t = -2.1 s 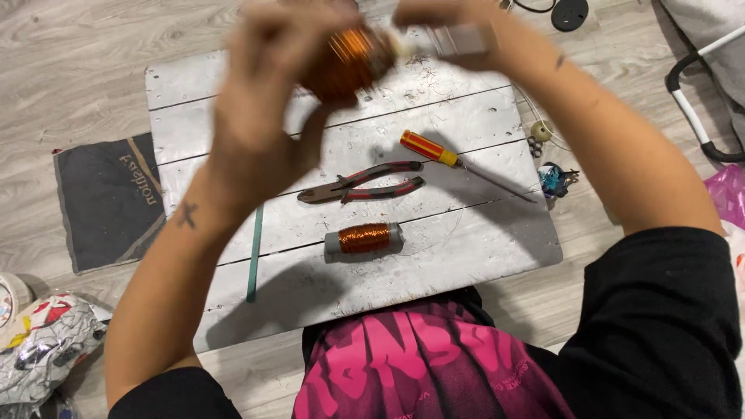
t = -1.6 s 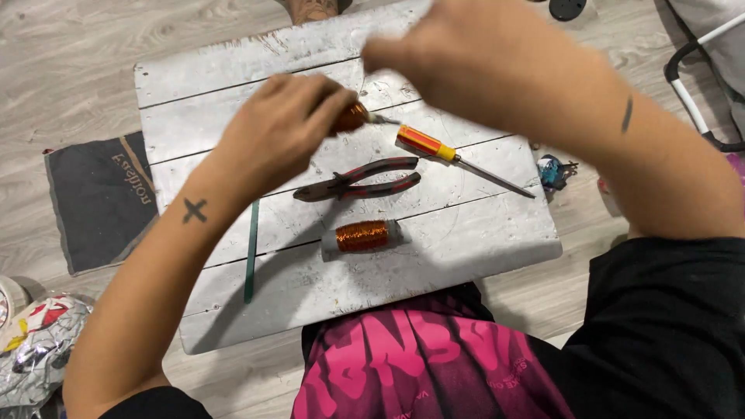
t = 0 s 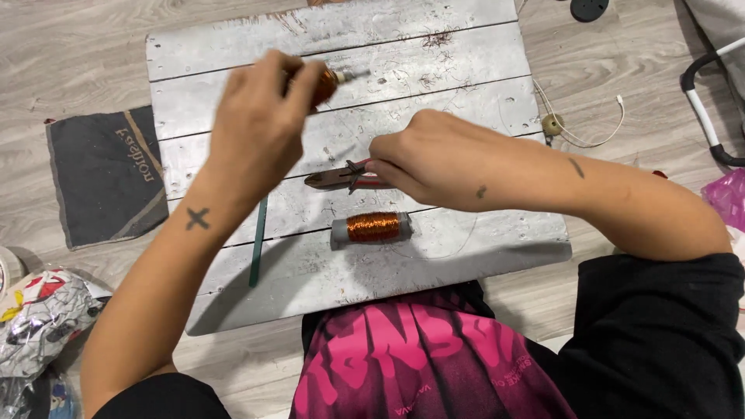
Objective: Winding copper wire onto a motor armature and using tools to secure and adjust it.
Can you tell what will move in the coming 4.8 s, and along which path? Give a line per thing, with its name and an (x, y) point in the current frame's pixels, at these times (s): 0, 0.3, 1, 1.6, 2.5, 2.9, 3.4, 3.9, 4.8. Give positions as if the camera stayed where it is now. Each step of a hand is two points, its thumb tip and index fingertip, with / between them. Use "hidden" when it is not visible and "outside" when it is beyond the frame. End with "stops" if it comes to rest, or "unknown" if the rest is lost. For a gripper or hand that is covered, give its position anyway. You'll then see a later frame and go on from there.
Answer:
copper-wound motor armature: (319, 85) (359, 139) (353, 97) (331, 69) (356, 139) (311, 66) (339, 122) (350, 145) (358, 159)
left hand: (316, 77)/(317, 58) (353, 148)/(367, 90) (347, 98)/(355, 80) (330, 74)/(334, 34) (344, 141)/(348, 134) (309, 73)/(314, 31) (323, 135)/(328, 113) (342, 149)/(327, 158) (338, 173)/(326, 175)
right hand: (376, 164)/(407, 180) (395, 63)/(389, 67) (421, 83)/(409, 86) (384, 140)/(400, 152) (402, 74)/(388, 77) (380, 150)/(383, 147) (367, 83)/(360, 91) (366, 49)/(368, 62) (370, 72)/(363, 81)

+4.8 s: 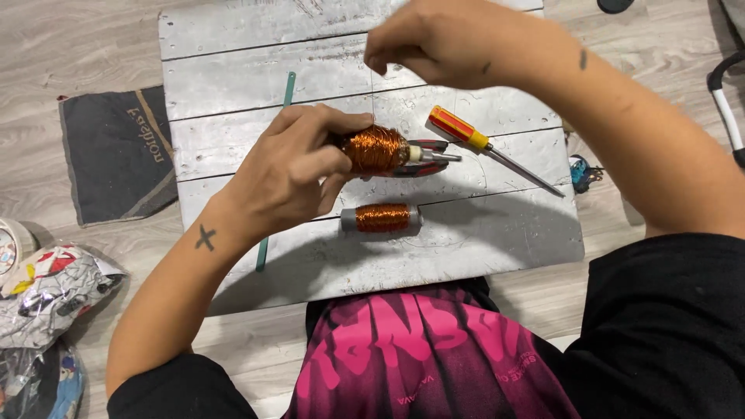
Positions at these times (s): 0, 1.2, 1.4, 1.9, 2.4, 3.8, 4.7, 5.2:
copper-wound motor armature: (372, 150) (333, 166) (299, 162) (268, 40) (361, 148) (380, 134) (311, 38) (355, 100)
left hand: (351, 163)/(340, 166) (323, 186)/(338, 135) (306, 184)/(300, 123) (276, 68)/(262, 8) (346, 160)/(358, 106) (355, 138)/(359, 131) (309, 62)/(270, 42) (348, 115)/(348, 84)
right hand: (390, 59)/(382, 67) (367, 81)/(374, 94) (373, 70)/(375, 89) (370, 212)/(371, 204) unknown

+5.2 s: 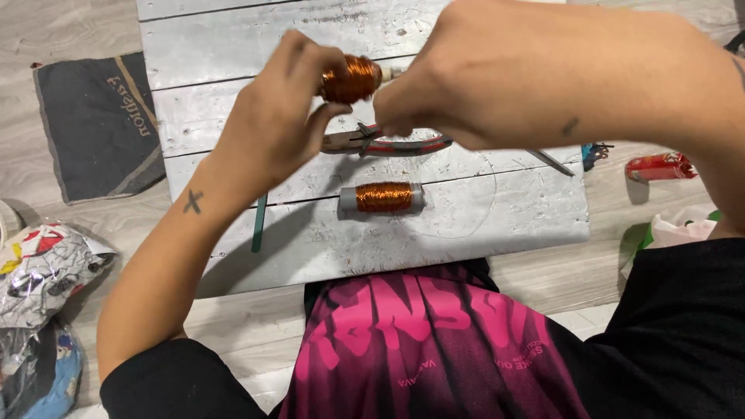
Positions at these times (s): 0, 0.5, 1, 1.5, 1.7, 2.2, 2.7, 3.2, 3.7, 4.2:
copper-wound motor armature: (348, 79) (371, 110) (319, 54) (322, 62) (340, 95) (334, 114) (355, 112) (320, 88) (329, 83) (315, 72)
left hand: (340, 95)/(339, 61) (354, 126)/(348, 86) (320, 77)/(298, 10) (327, 84)/(319, 34) (332, 125)/(341, 71) (332, 145)/(330, 54) (339, 118)/(345, 70) (313, 93)/(315, 48) (308, 83)/(320, 38) (302, 76)/(301, 23)
right hand: (434, 128)/(413, 131) (415, 36)/(401, 56) (382, 120)/(372, 127) (416, 170)/(391, 167) (415, 105)/(392, 107) (382, 49)/(377, 62) (412, 68)/(367, 47) (382, 122)/(369, 121) (398, 126)/(374, 130) (391, 139)/(377, 142)

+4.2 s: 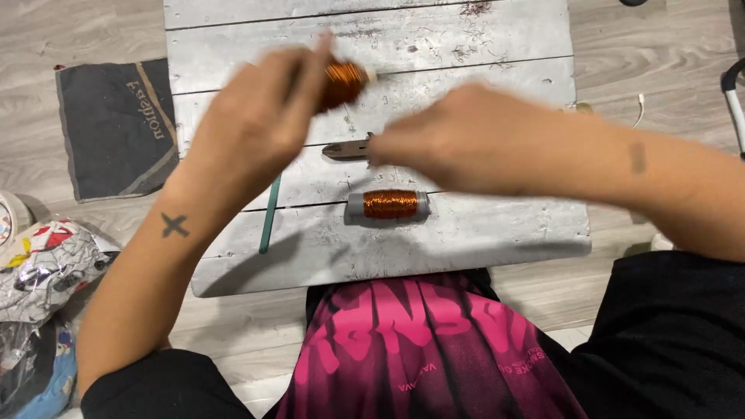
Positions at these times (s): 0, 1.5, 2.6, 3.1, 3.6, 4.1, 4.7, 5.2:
copper-wound motor armature: (339, 84) (284, 67) (394, 122) (381, 142) (305, 121) (335, 64) (364, 79) (355, 93)
left hand: (325, 87)/(331, 38) (289, 89)/(286, 31) (375, 108)/(388, 61) (368, 135)/(404, 120) (316, 133)/(313, 84) (346, 89)/(335, 28) (370, 107)/(365, 55) (358, 114)/(360, 70)
right hand: (407, 151)/(394, 154) (428, 102)/(445, 88) unknown

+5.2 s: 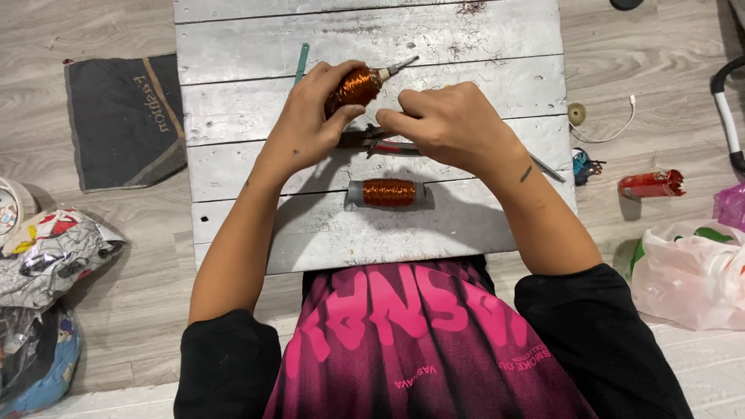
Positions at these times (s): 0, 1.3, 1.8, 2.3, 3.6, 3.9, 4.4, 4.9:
copper-wound motor armature: (356, 88) (333, 73) (372, 134) (371, 118) (336, 54) (283, 27) (83, 58) (56, 78)
left hand: (359, 109)/(361, 66) (330, 97)/(341, 45) (354, 142)/(388, 102) (360, 126)/(387, 96) (323, 70)/(333, 25) (285, 50)/outside (118, 43)/(67, 12) (88, 78)/(23, 49)
right hand: (397, 116)/(388, 116) (373, 137)/(366, 134) (402, 96)/(391, 100) (412, 78)/(402, 84) (431, 96)/outside (530, 19)/outside (482, 109)/(457, 85) (412, 162)/(380, 110)

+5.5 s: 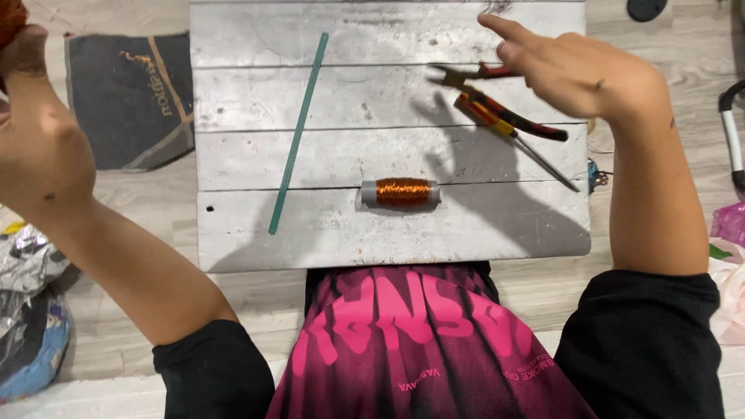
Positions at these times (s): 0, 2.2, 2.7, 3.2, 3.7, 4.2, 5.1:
copper-wound motor armature: (9, 17) hidden hidden outside outside (408, 11) outside
red and black cutting pliers: (485, 93) (565, 76) stops
left hand: (30, 68)/(32, 31) outside unknown
right hand: (511, 53)/(493, 14) outside (587, 7)/(582, 12) outside (407, 61)/(371, 31) (477, 37)/(453, 23) (397, 108)/(396, 96)

